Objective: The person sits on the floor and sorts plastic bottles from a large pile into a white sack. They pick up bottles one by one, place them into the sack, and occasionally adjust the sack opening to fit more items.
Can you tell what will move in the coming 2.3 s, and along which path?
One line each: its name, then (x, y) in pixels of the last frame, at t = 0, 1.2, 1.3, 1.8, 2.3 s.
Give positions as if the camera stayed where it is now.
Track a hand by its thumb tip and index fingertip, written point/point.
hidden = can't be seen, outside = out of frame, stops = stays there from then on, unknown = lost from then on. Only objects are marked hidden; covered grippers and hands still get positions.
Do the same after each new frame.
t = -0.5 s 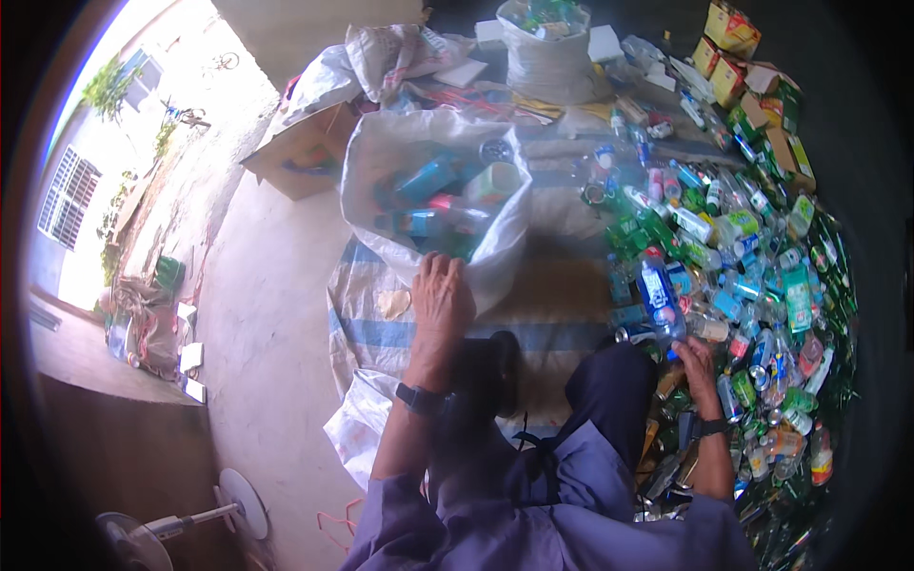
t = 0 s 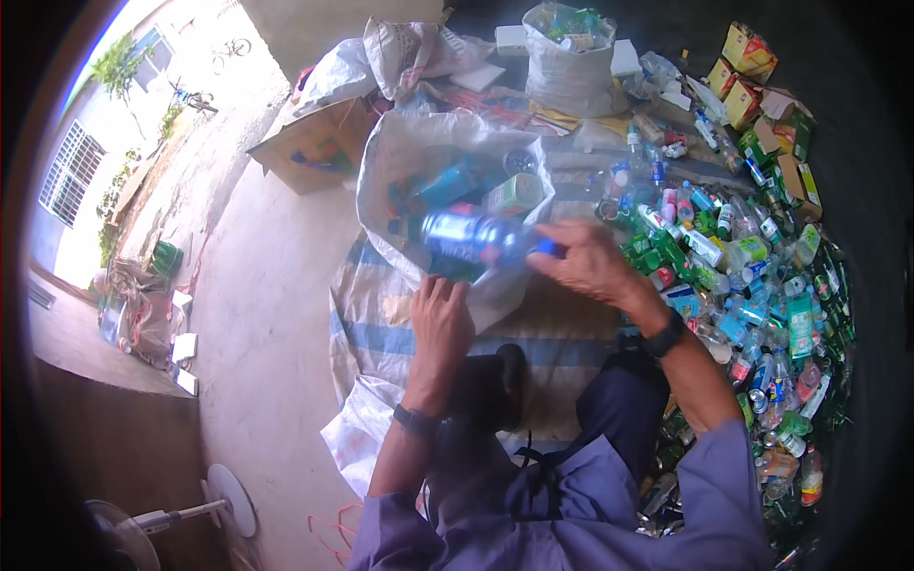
left hand: (460, 299)/(466, 285) (459, 294)/(462, 286) (465, 295)/(466, 287) (462, 285)/(463, 285) (496, 302)/(489, 259)
right hand: (539, 258)/(546, 236) (507, 230)/(503, 213) (510, 239)/(507, 226) (519, 244)/(529, 249) (528, 250)/(528, 266)

